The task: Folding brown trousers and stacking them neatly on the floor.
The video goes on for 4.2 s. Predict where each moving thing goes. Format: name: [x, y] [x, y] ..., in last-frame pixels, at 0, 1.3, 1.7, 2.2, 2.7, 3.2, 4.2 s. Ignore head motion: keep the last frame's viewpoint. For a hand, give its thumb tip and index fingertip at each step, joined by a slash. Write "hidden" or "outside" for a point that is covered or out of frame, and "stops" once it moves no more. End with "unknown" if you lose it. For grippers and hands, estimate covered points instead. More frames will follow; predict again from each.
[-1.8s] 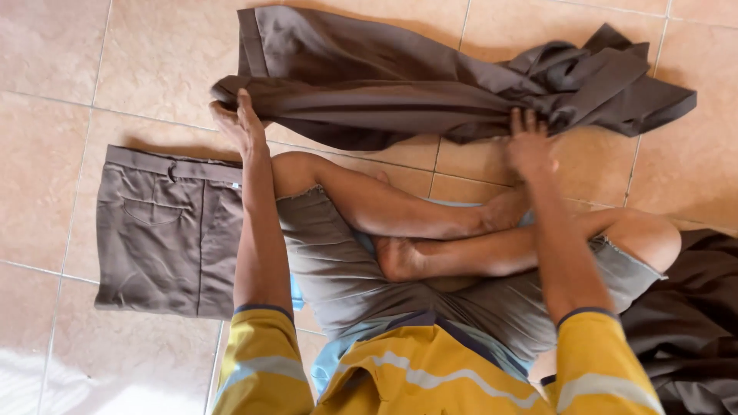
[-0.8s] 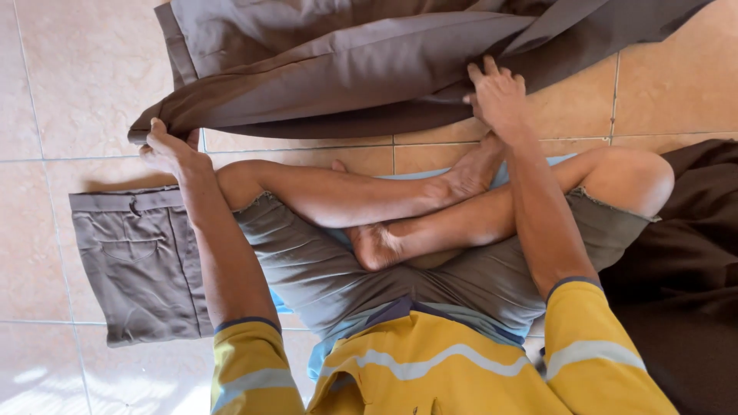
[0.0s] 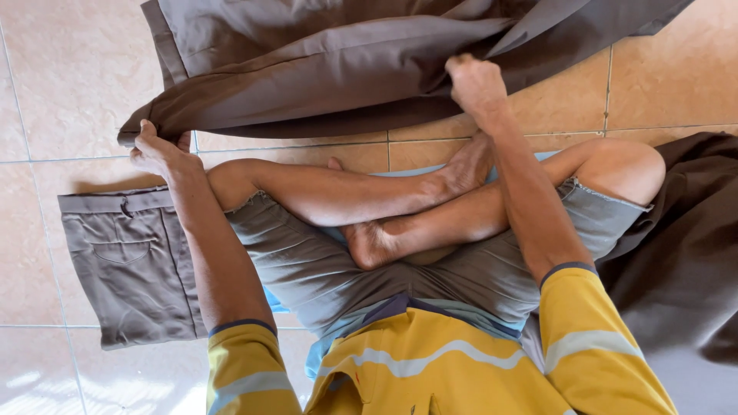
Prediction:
brown trousers: [381, 60] [381, 51] [356, 46] [282, 73] [295, 14] [329, 64] [325, 51]
left hand: [143, 125]/[146, 131] [359, 100]/[329, 71] [334, 73]/[337, 31] [174, 70]/[174, 40] [142, 61]/[121, 13] [326, 119]/[318, 95] [315, 123]/[315, 121]
right hand: [464, 74]/[458, 68] [464, 68]/[462, 68] [471, 80]/[468, 61] [477, 95]/[466, 83] outside [484, 79]/[487, 78] [524, 59]/[536, 52]

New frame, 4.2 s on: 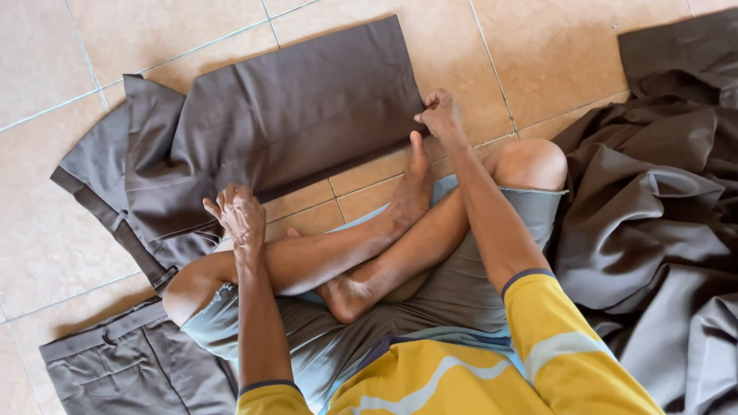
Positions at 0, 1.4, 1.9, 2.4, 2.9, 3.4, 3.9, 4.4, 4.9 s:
brown trousers: [248, 138] [260, 149] [232, 154] [231, 151] [260, 129] [255, 133] [233, 139] [285, 139] [282, 139]
left hand: [252, 200]/[251, 198] [290, 193]/[243, 167] [283, 182]/[228, 169] [284, 180]/[226, 170] [299, 188]/[266, 161] [302, 190]/[268, 162] [298, 188]/[265, 159] [290, 182]/[262, 167] [296, 191]/[265, 169]
right hand: [417, 113]/[424, 107] [471, 95]/[476, 95] [402, 110]/[402, 107] [397, 118]/[409, 107] [431, 106]/[449, 83] [455, 81]/[453, 86] [419, 82]/[441, 69] [437, 89]/[456, 82] [384, 129]/[399, 115]

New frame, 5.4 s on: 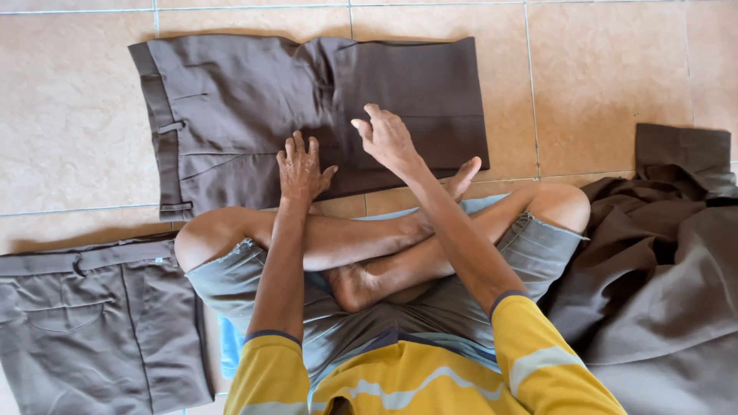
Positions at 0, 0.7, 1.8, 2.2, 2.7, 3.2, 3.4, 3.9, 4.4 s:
brown trousers: [311, 115] [325, 122] [326, 123] [323, 122] [280, 116] [262, 113] [280, 112] [303, 113] [303, 123]
left hand: [333, 170]/[311, 140] [343, 153]/[325, 139] [348, 173]/[343, 155] [346, 172]/[344, 162] [353, 178]/[359, 181] [336, 180]/[339, 182] [354, 183]/[354, 181] [262, 149]/[252, 149] [255, 167]/[245, 166]
right hand: [366, 122]/[372, 109] [478, 123]/[489, 121] [480, 121]/[487, 119] [496, 95]/[502, 95] [336, 25]/[345, 22] [357, 124]/[371, 127] [378, 121]/[385, 124] [394, 108]/[397, 123] [380, 132]/[392, 132]

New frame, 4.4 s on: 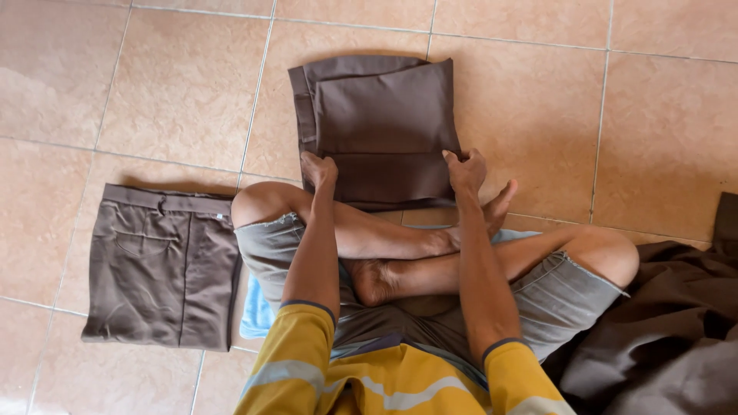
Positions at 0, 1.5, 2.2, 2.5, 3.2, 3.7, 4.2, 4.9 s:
brown trousers: [376, 130] [406, 126] [279, 104] [378, 104] [405, 110] [417, 117] [406, 125] [415, 120]
left hand: [323, 162]/[315, 158] [346, 151]/[321, 150] [334, 34]/[336, 38] [431, 149]/[428, 130] [333, 150]/[314, 140] [380, 193]/[371, 182] [346, 159]/[333, 158] [331, 150]/[327, 152]
right hand: [446, 152]/[457, 155] [421, 142]/[444, 120] [439, 152]/[433, 149] [459, 155]/[443, 162] [473, 151]/[488, 151] [465, 160]/[469, 137] [390, 204]/[412, 172] [427, 197]/[440, 166]

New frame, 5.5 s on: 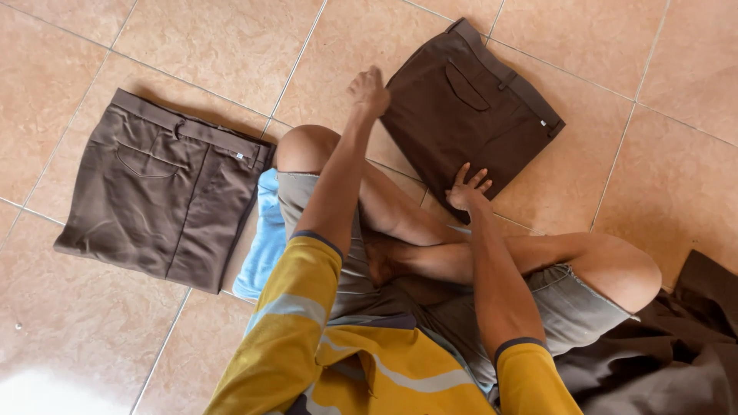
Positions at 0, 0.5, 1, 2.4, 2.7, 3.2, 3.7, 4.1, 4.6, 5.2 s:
brown trousers: [470, 115] [463, 107] [465, 99] [463, 106] [465, 106] [474, 109] [481, 106] [477, 108] [461, 113] [233, 85]
left hand: [374, 94]/[378, 83] [362, 112]/[350, 107] [361, 112]/[349, 105] [406, 125]/[406, 92] [396, 104]/[407, 74] [426, 86]/[424, 54] [443, 90]/[433, 53] [401, 91]/[374, 69] [392, 112]/[384, 97] [142, 119]/[122, 109]
right hand: [449, 189]/[468, 166] [449, 188]/[472, 161] [452, 186]/[475, 157] [535, 142]/[568, 126] [537, 152]/[546, 164] [530, 159]/[544, 168] [496, 149]/[534, 128] [529, 149]/[561, 141] [519, 146]/[522, 144] [315, 59]/[315, 52]

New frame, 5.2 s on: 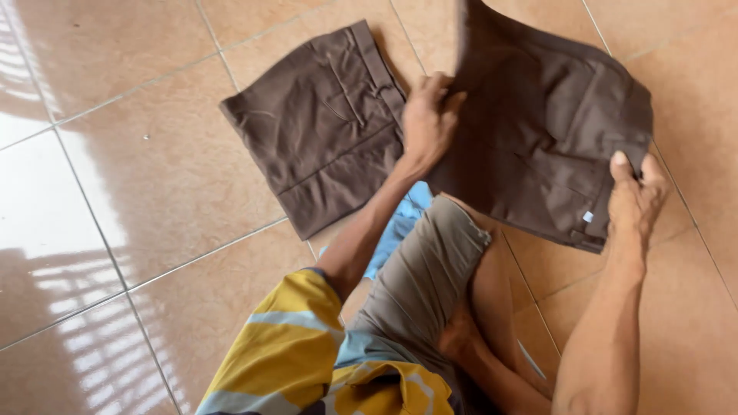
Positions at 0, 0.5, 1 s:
brown trousers: [542, 133] [317, 101] [306, 103]
left hand: [459, 102]/[454, 83] [269, 149]/[263, 154] [269, 162]/[271, 171]
right hand: [618, 164]/[620, 157] [403, 84]/[411, 74] [394, 103]/[385, 85]

